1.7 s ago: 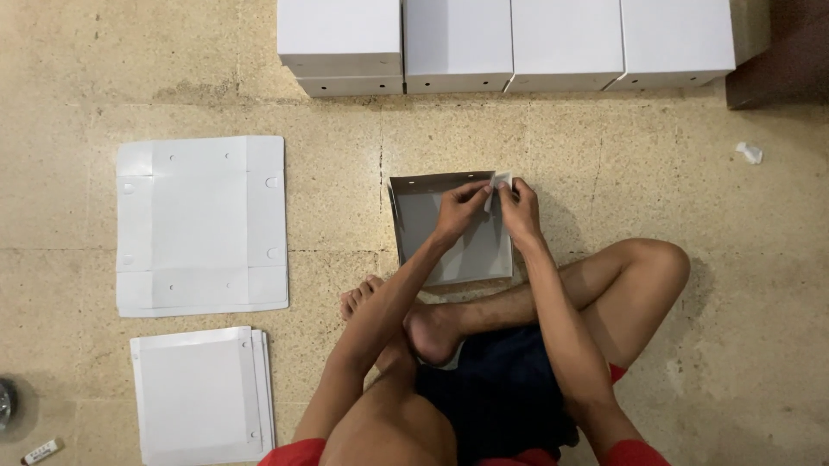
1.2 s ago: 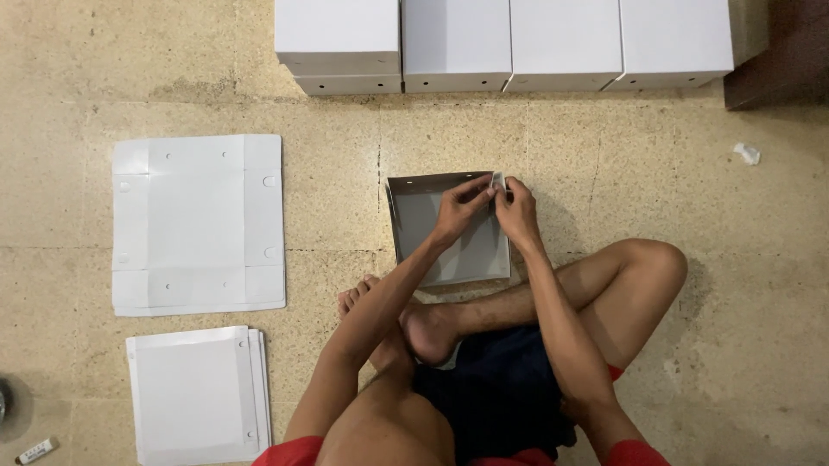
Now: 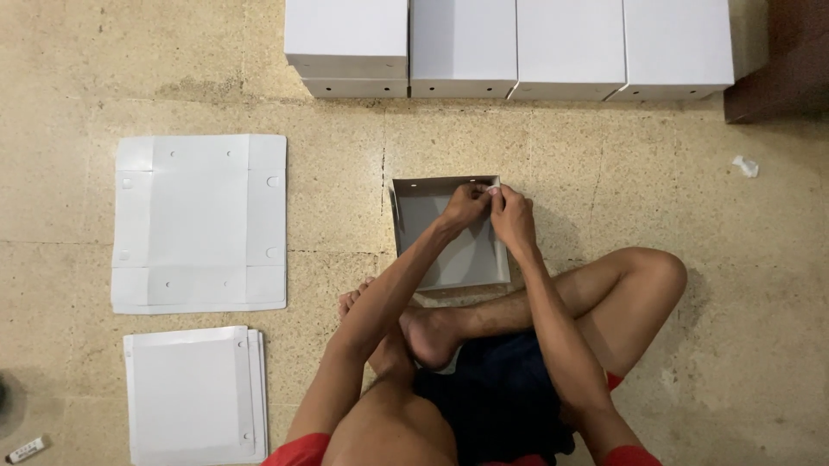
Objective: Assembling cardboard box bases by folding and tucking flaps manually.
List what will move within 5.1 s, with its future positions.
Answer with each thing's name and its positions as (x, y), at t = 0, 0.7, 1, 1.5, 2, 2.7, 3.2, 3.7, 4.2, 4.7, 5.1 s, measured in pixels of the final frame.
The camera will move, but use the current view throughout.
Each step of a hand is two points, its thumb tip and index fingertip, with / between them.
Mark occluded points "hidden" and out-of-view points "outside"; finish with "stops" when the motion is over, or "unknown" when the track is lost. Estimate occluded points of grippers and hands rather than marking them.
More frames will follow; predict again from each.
open cardboard box base with gray interior: (451, 236) (453, 235) (454, 236) (455, 240) (455, 241) (462, 212) (450, 220) (447, 227) (445, 242) (445, 238) (442, 227)
left hand: (494, 189)/(494, 193) (493, 188)/(495, 188) (480, 202)/(481, 198) (396, 207)/(403, 185) (406, 231)/(396, 209) (429, 163)/(445, 143) (501, 216)/(515, 217) (431, 237)/(407, 199) (398, 280)/(391, 281) (393, 278)/(384, 277) (391, 264)/(384, 267)
right hand: (496, 191)/(492, 194) (500, 189)/(492, 196) (499, 190)/(497, 196) (495, 189)/(497, 194) (494, 192)/(492, 203) (520, 216)/(534, 205) (521, 238)/(538, 217) (512, 249)/(507, 254) (500, 267)/(508, 293) (499, 264)/(508, 290) (497, 248)/(504, 273)

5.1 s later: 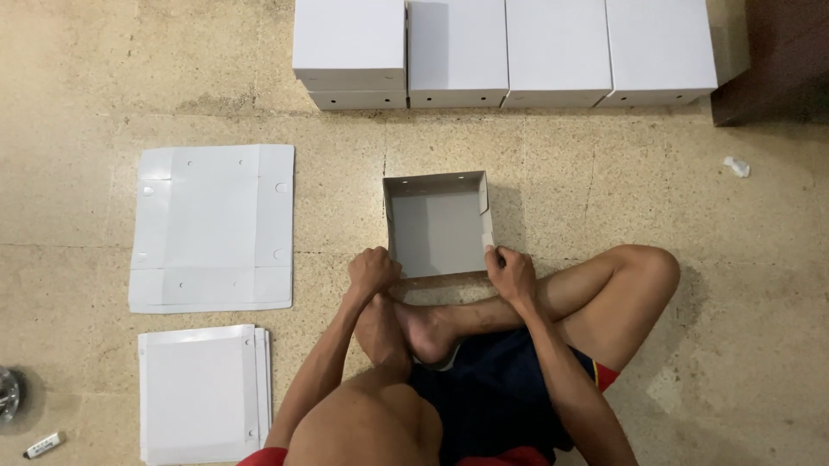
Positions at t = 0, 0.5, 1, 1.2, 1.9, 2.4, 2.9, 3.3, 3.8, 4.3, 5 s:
open cardboard box base with gray interior: (439, 229) (437, 223) (435, 223) (435, 220) (430, 217) (431, 217) (426, 218) (441, 229) (444, 234) stops
left hand: (390, 266)/(384, 270) (400, 247)/(381, 244) (487, 276)/(487, 262) (482, 267)/(484, 255) (470, 266)/(474, 253) (467, 270)/(479, 253) (471, 253)/(463, 238) (397, 262)/(383, 269) (401, 278)/(392, 285) (397, 275)/(390, 281) (396, 204)/(394, 215)
right hand: (491, 248)/(499, 272) (489, 238)/(493, 248) (488, 236)/(488, 241) (491, 235)/(488, 243) (487, 249)/(486, 264) (487, 249)/(484, 258) (474, 256)/(481, 263) (489, 265)/(501, 278) (495, 263)/(509, 273) (491, 263)/(508, 269) (483, 196)/(493, 194)

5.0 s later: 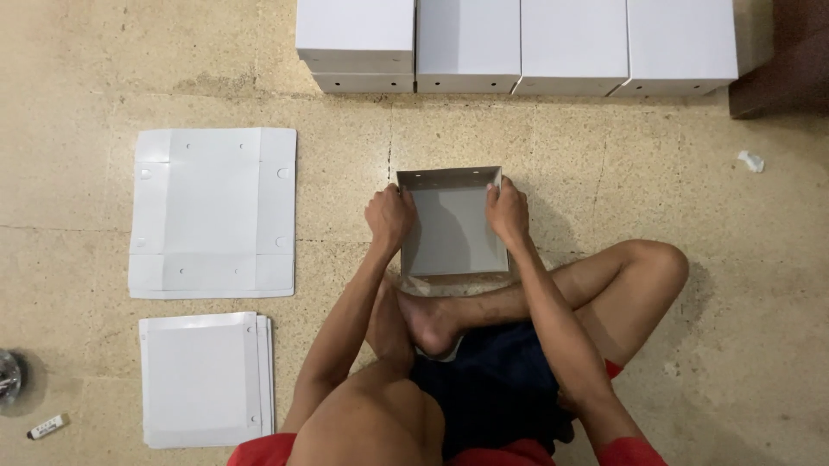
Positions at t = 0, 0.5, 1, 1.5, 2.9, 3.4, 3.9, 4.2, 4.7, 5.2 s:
open cardboard box base with gray interior: (452, 225) (453, 222) (454, 221) (457, 219) (464, 198) (472, 199) (446, 207) (460, 207) (462, 215) (461, 221)
left hand: (403, 191)/(400, 202) (397, 191)/(399, 199) (404, 186)/(409, 170) (403, 178)/(382, 163) (439, 254)/(421, 223) (420, 235)/(392, 209) (406, 241)/(393, 207) (432, 262)/(414, 226) (420, 253)/(414, 240) (414, 258)/(409, 261)
right hand: (492, 185)/(503, 183) (498, 185)/(504, 178) (491, 184)/(482, 170) (505, 184)/(498, 164) (506, 240)/(512, 224) (503, 260)/(512, 255) (494, 261)/(521, 223) (491, 251)/(512, 221) (511, 249)/(514, 252) (511, 253)/(520, 260)

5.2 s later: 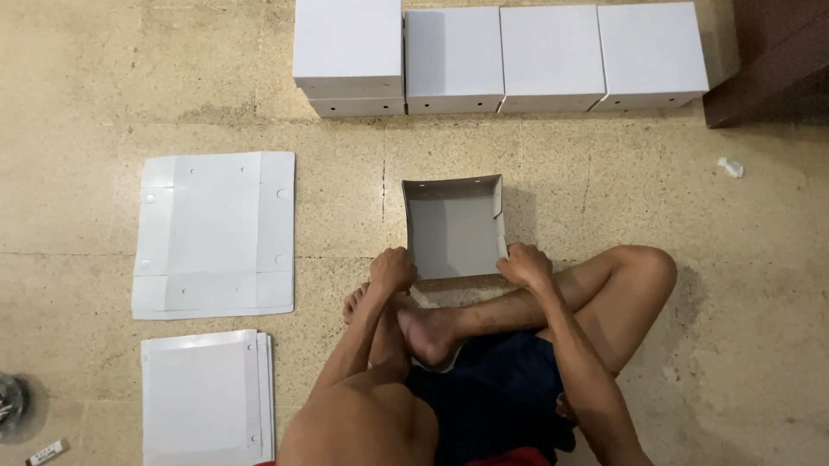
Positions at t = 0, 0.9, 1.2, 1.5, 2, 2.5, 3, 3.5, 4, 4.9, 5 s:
left hand: (409, 269)/(405, 273) (411, 191)/(398, 189) (404, 199)/(404, 198) (402, 198)/(403, 195) (403, 197)/(405, 196) (403, 202)/(404, 199) (425, 230)/(404, 204) (412, 274)/(400, 255) (408, 282)/(403, 277) (407, 278)/(396, 283) (406, 281)/(395, 283)
right hand: (503, 260)/(513, 267) (497, 182)/(512, 177) (497, 185)/(500, 187) (495, 196)/(499, 184) (496, 200)/(503, 180) (494, 200)/(504, 178) (493, 200)/(505, 172) (496, 260)/(520, 232) (499, 252)/(503, 251) (492, 260)/(498, 254) (491, 260)/(498, 253)

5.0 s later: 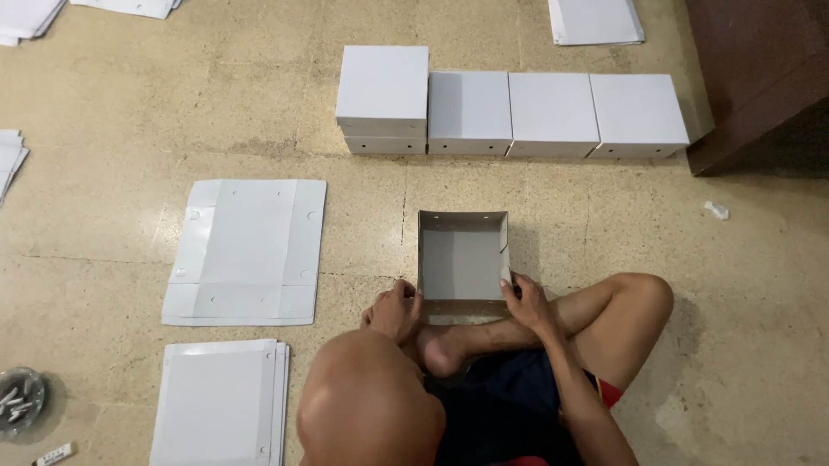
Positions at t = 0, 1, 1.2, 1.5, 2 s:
open cardboard box base with gray interior: (464, 260) (471, 234) (476, 209) (497, 131) (482, 105)
left hand: (423, 295)/(412, 297) (422, 263)/(418, 265) (422, 237)/(420, 241) (435, 173)/(431, 175) (448, 152)/(444, 145)
right hand: (501, 282)/(506, 279) (520, 272)/(518, 293) (528, 250)/(523, 267) (549, 173)/(538, 192) (525, 126)/(526, 146)

